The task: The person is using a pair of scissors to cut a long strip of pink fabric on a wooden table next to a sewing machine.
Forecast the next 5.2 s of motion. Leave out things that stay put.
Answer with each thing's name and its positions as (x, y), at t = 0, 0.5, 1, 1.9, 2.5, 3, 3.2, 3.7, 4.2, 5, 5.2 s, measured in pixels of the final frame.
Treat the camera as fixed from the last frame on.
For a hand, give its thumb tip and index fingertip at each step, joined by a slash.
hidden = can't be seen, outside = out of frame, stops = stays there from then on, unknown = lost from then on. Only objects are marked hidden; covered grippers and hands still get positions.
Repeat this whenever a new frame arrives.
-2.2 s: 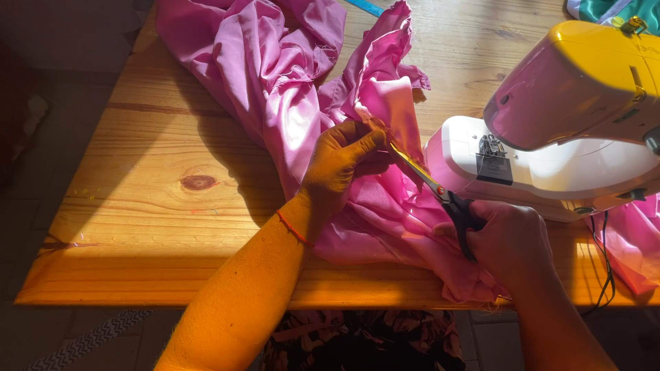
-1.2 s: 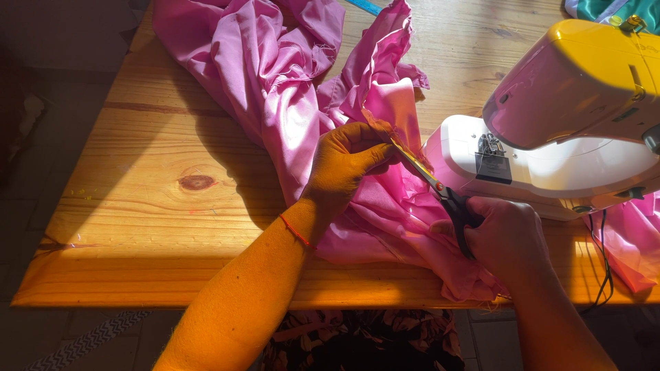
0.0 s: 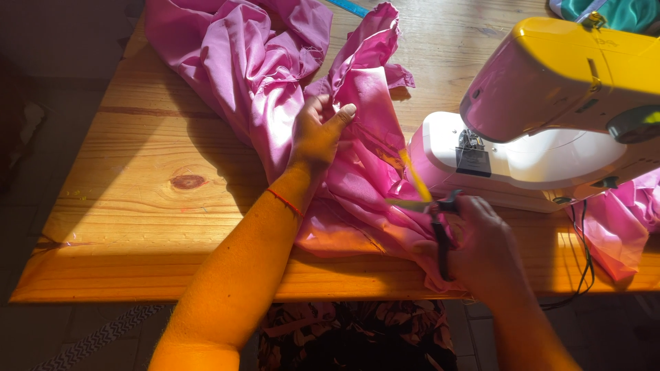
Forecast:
black-handled scissors: (433, 208) (440, 230) (508, 201) (461, 171) (455, 135) (462, 140) (433, 177) (430, 170) stops
long pink satin fabric: (309, 108) (327, 104) (333, 118) (316, 95) (317, 96) (315, 96) stops
white sewing machine: (567, 124) (567, 124) (567, 124) (560, 105) (557, 95) (543, 80) stops
left hand: (353, 105)/(341, 96) (305, 46)/(312, 50) (296, 79)/(316, 81) (350, 110)/(351, 106) (362, 113)/(359, 107) (362, 118)/(359, 108) (368, 123)/(366, 111) (372, 125)/(369, 111) (373, 126)/(368, 110) (372, 125)/(370, 110) (368, 121)/(367, 110)
right hand: (409, 247)/(435, 209) (451, 240)/(463, 234) (478, 209)/(494, 189) (432, 192)/(460, 160) (424, 163)/(460, 144) (436, 174)/(464, 149) (427, 211)/(452, 205) (422, 206)/(436, 186) (427, 202)/(454, 198) (427, 200)/(446, 191) (423, 199)/(455, 201)

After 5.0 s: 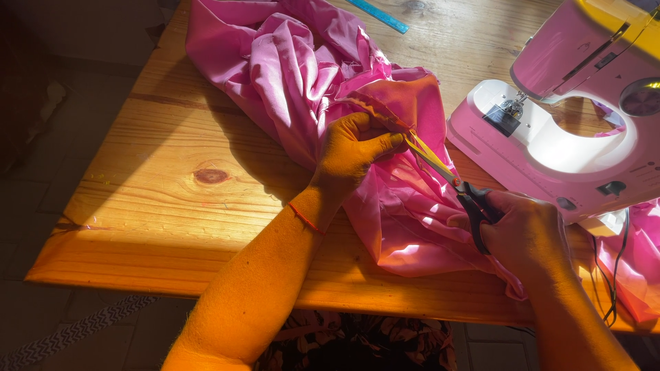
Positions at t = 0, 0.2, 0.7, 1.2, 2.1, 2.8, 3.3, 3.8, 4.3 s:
black-handled scissors: (458, 184) (457, 185) (456, 185) (453, 181) (451, 170) (456, 177) stops
right hand: (452, 220)/(472, 212) (448, 218)/(481, 223) (451, 218)/(475, 216) (444, 216)/(470, 210) (452, 200)/(476, 197) (462, 202)/(485, 206) (452, 200)/(475, 193) (463, 202)/(476, 198) (476, 209)/(477, 208)

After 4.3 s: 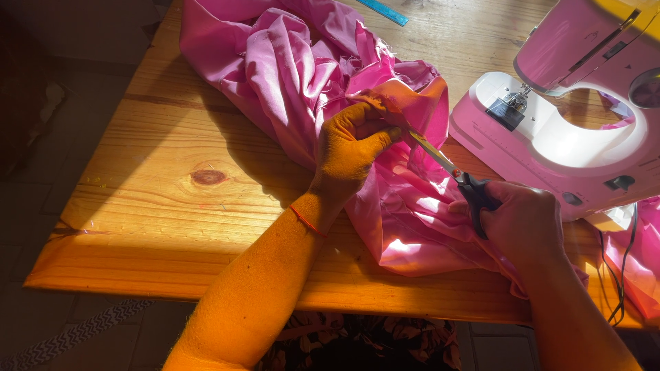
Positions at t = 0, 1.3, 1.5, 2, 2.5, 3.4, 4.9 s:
left hand: (402, 135)/(395, 116) (412, 143)/(406, 120) (403, 129)/(402, 117) (409, 137)/(409, 116) (413, 143)/(410, 117) (418, 148)/(416, 129) (419, 152)/(416, 131)
right hand: (479, 206)/(480, 206) (455, 206)/(471, 198) (457, 208)/(472, 203) (450, 208)/(475, 202) (463, 209)/(479, 200) (463, 207)/(476, 205) (451, 209)/(474, 201)

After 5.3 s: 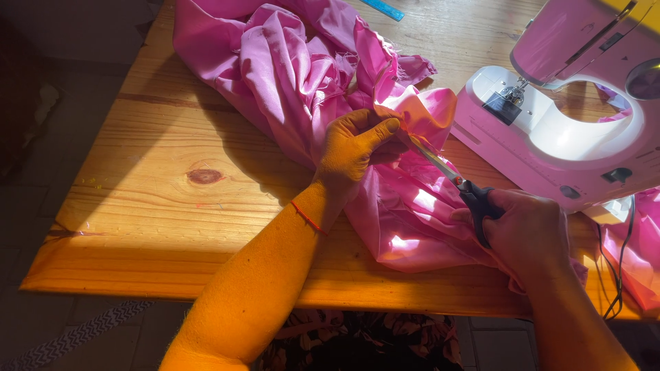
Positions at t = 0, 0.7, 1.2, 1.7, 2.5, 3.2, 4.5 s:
left hand: (399, 122)/(400, 118) (412, 139)/(410, 121) (416, 142)/(414, 120) (417, 146)/(415, 125) (386, 101)/(396, 101) (414, 134)/(414, 119) (430, 150)/(428, 133)
right hand: (477, 216)/(487, 213) (468, 205)/(487, 204) (480, 211)/(487, 206) (468, 206)/(483, 206) (478, 213)/(487, 209) (478, 210)/(491, 206) (485, 213)/(488, 212)

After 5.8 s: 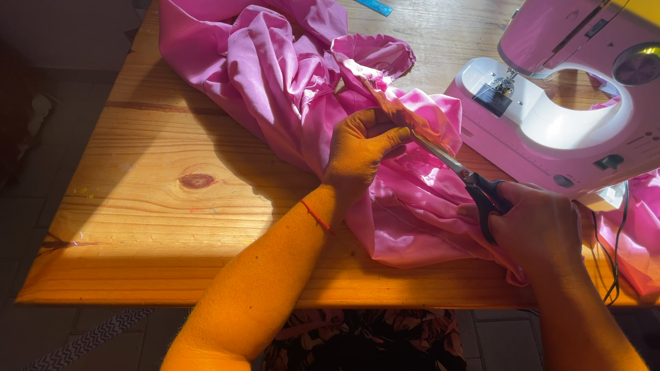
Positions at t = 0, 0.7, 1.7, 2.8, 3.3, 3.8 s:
left hand: (412, 132)/(409, 114) (416, 134)/(415, 118) (420, 144)/(421, 124) (398, 117)/(398, 109) (412, 130)/(410, 113) (415, 132)/(414, 114)
right hand: (484, 206)/(496, 207) (484, 205)/(485, 195) (484, 206)/(483, 201) (487, 211)/(489, 212) (484, 204)/(489, 196) (481, 202)/(487, 200)

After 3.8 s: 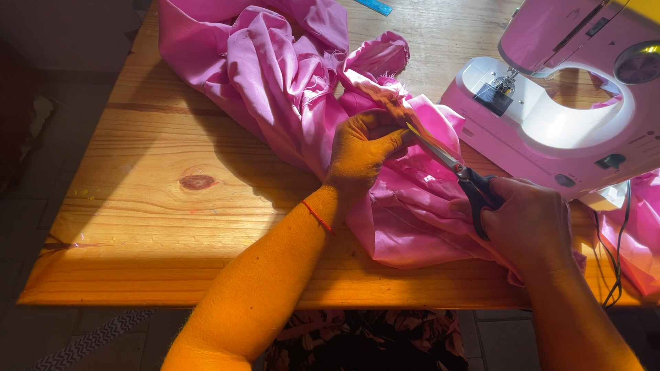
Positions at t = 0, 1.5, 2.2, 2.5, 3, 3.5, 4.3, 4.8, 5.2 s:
black-handled scissors: (459, 169) (455, 172) (516, 189) (458, 166) (435, 218) (447, 230) (479, 213) (495, 215) (495, 211)
long pink satin fabric: (332, 111) (334, 112) (335, 113) (339, 115) (366, 134) (364, 124) (356, 118) stops
left hand: (415, 132)/(414, 115) (416, 140)/(415, 125) (414, 136)/(412, 123) (421, 137)/(415, 129) (383, 90)/(353, 56) (333, 55)/(354, 56) (436, 154)/(437, 156) stops
right hand: (482, 203)/(488, 200) (479, 212)/(475, 210) (467, 216)/(492, 196) (452, 182)/(463, 172) (469, 206)/(474, 200) (491, 234)/(491, 229) (507, 249)/(500, 208) (496, 256)/(511, 240) (494, 251)/(509, 241)

